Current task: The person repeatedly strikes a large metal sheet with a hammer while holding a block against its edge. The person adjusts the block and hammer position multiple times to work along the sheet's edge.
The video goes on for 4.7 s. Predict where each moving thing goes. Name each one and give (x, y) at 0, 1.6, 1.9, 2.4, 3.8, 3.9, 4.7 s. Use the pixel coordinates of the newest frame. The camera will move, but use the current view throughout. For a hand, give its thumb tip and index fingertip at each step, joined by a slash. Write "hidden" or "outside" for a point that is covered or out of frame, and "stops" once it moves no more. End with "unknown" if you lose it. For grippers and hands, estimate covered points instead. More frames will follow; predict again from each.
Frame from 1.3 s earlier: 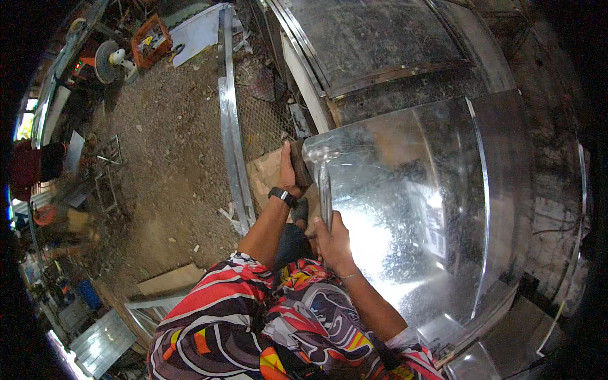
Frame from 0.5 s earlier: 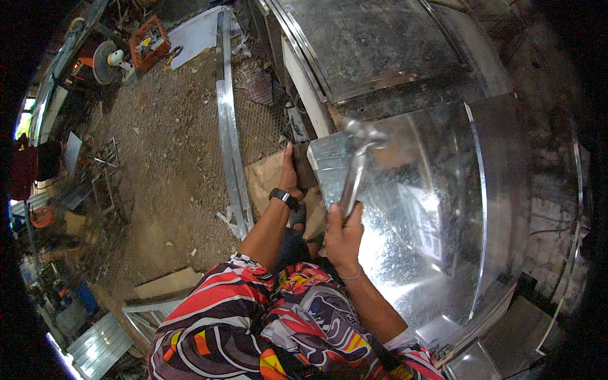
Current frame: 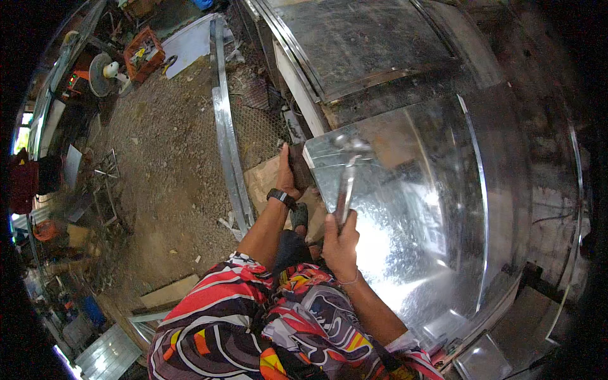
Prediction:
steel ball-peen hammer: (347, 180) (360, 353) (341, 358) (361, 339) (369, 312) (384, 313) (368, 316)
dark rectangular block: (300, 168) (295, 272) (311, 295) (331, 288) (339, 279) stops
left hand: (283, 143)/(307, 145) (301, 258)/(307, 264) (319, 282)/(322, 285) (324, 279)/(336, 279) (336, 264)/(349, 263) stops
right hand: (328, 216)/(334, 218) (337, 358)/(336, 357) (322, 363)/(321, 362) (345, 355)/(349, 353) (360, 327)/(370, 319) (369, 331)/(380, 321) (355, 332)/(365, 322)

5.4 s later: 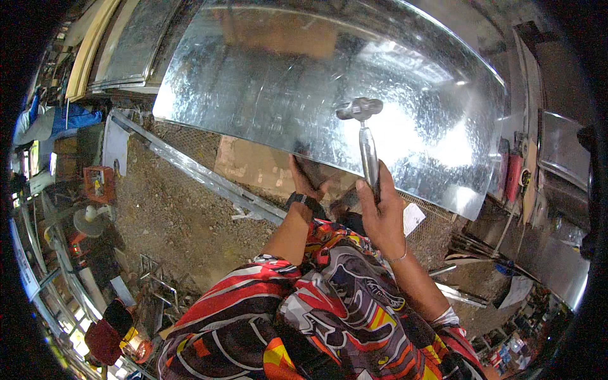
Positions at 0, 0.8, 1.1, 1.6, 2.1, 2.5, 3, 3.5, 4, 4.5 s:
steel ball-peen hammer: (368, 149) (354, 180) (368, 178) (359, 187) (352, 186) (357, 172) (340, 180) (333, 172) (326, 166) (364, 175)
dark rectangular block: (312, 172) (317, 177) (324, 177) (326, 178) (324, 176) (315, 173) (310, 172) (304, 168) (299, 172) (317, 180)
left hand: (288, 157)/(311, 150) (297, 160)/(319, 153) (302, 159)/(323, 153) (305, 159)/(326, 153) (303, 160)/(326, 156) (292, 157)/(314, 151) (287, 158)/(308, 151) (280, 158)/(302, 153) (275, 157)/(296, 148) (295, 162)/(318, 157)
right hand: (359, 186)/(374, 165) (353, 206)/(366, 183) (364, 207)/(380, 184) (361, 210)/(374, 187) (356, 213)/(367, 189) (355, 202)/(369, 181) (347, 201)/(356, 179) (333, 202)/(343, 180) (327, 194)/(339, 171) (365, 203)/(377, 181)

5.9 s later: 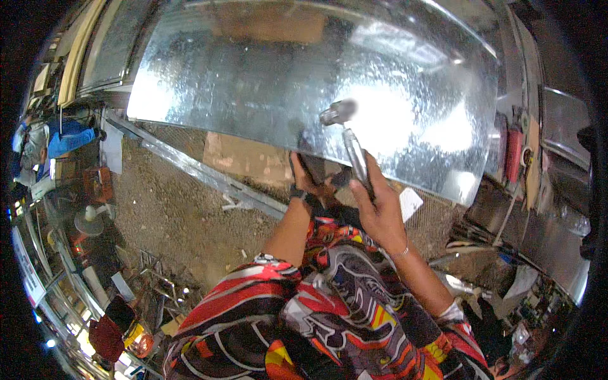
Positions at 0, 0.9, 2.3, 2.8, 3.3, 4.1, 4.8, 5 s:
steel ball-peen hammer: (354, 152) (350, 169) (361, 178) (367, 192) (370, 203) (402, 176) (399, 193) (428, 176)
dark rectangular block: (313, 168) (318, 168) (327, 175) (332, 184) (337, 189) (348, 179) (353, 186) (356, 184)
left hand: (294, 152)/(317, 147) (294, 154)/(318, 146) (301, 152)/(324, 149) (306, 161)/(331, 156) (313, 160)/(334, 159) (324, 154)/(348, 151) (333, 159)/(357, 162) (336, 159)/(361, 164)
right hand: (352, 190)/(364, 163) (355, 198)/(367, 168) (367, 203)/(377, 178) (369, 217)/(381, 190) (376, 227)/(387, 200) (395, 210)/(414, 181) (397, 221)/(409, 193) (414, 212)/(435, 184)

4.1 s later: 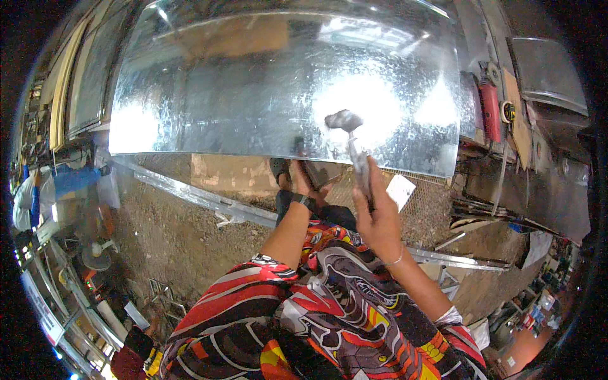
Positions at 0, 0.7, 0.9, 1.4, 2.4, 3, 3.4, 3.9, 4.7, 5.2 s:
steel ball-peen hammer: (357, 157) (360, 175) (384, 151) (382, 152) (392, 156) (375, 179) (363, 176) (348, 174) (330, 151) (326, 143)
dark rectangular block: (320, 174) (326, 181) (329, 178) (331, 177) (338, 178) (329, 180) (319, 179) (312, 175) (292, 175) (290, 173)
left hand: (292, 154)/(316, 147) (301, 157)/(327, 157) (304, 157)/(331, 157) (306, 156)/(332, 157) (315, 154)/(341, 155) (309, 155)/(334, 158) (297, 158)/(321, 158) (287, 155)/(312, 155) (263, 158)/(291, 155) (262, 154)/(293, 151)
right hand: (358, 193)/(371, 158) (363, 203)/(371, 173) (377, 190)/(393, 157) (375, 193)/(389, 161) (382, 192)/(398, 164) (370, 208)/(385, 180) (359, 206)/(376, 177) (347, 206)/(360, 178) (326, 190)/(340, 160) (320, 184)/(338, 151)

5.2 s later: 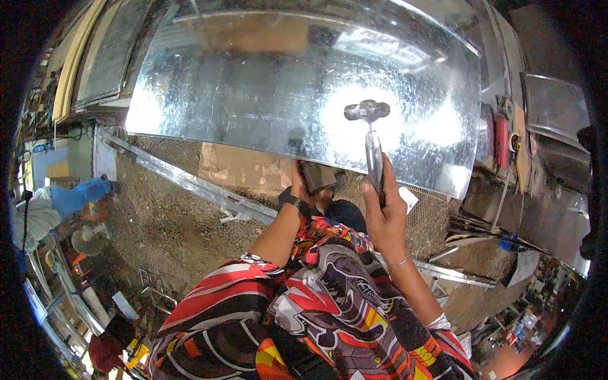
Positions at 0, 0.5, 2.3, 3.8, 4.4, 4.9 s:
steel ball-peen hammer: (374, 152) (356, 149) (324, 147) (308, 128) (291, 161) (282, 161)
dark rectangular block: (317, 176) (309, 173) (288, 170) (272, 163) (278, 164) (271, 169)
left hand: (292, 154)/(321, 155) (284, 152)/(314, 149) (263, 157)/(288, 153) (242, 151)/(267, 142) (251, 155)/(274, 150) (244, 153)/(270, 147)
right hand: (365, 189)/(383, 161) (350, 188)/(366, 158) (325, 184)/(334, 154) (308, 164)/(317, 138) (300, 189)/(307, 162) (285, 189)/(299, 168)

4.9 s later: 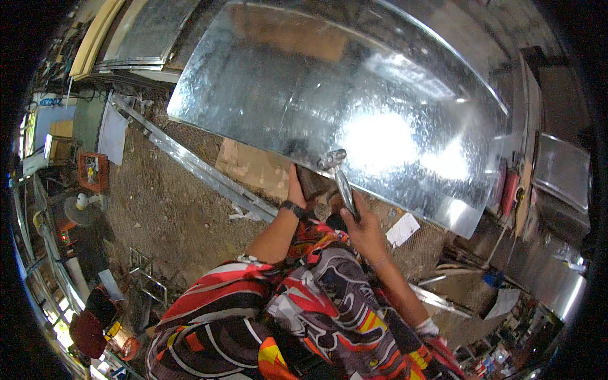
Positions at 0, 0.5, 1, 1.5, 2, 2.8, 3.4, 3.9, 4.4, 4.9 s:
steel ball-peen hammer: (343, 184) (339, 191) (384, 227) (439, 236) (440, 231) (459, 223) (470, 220) (463, 221) (459, 225) (455, 227)
dark rectangular block: (313, 182) (301, 183) (324, 201) (393, 220) (402, 220) (403, 221) (397, 220) (396, 218) (401, 219) (403, 218)
left hand: (290, 161)/(315, 160) (280, 157)/(301, 155) (316, 182)/(328, 187) (389, 203)/(395, 208) (400, 212)/(407, 208) (394, 196)/(406, 208) (392, 199)/(404, 209) (390, 195)/(402, 204) (396, 197)/(408, 205) (399, 199)/(409, 206)
right hand: (343, 212)/(355, 193) (339, 217)/(348, 195) (376, 254)/(386, 239) (434, 258)/(442, 243) (436, 254)/(444, 238) (452, 248)/(463, 229) (457, 246)/(469, 228) (451, 246)/(465, 227) stops

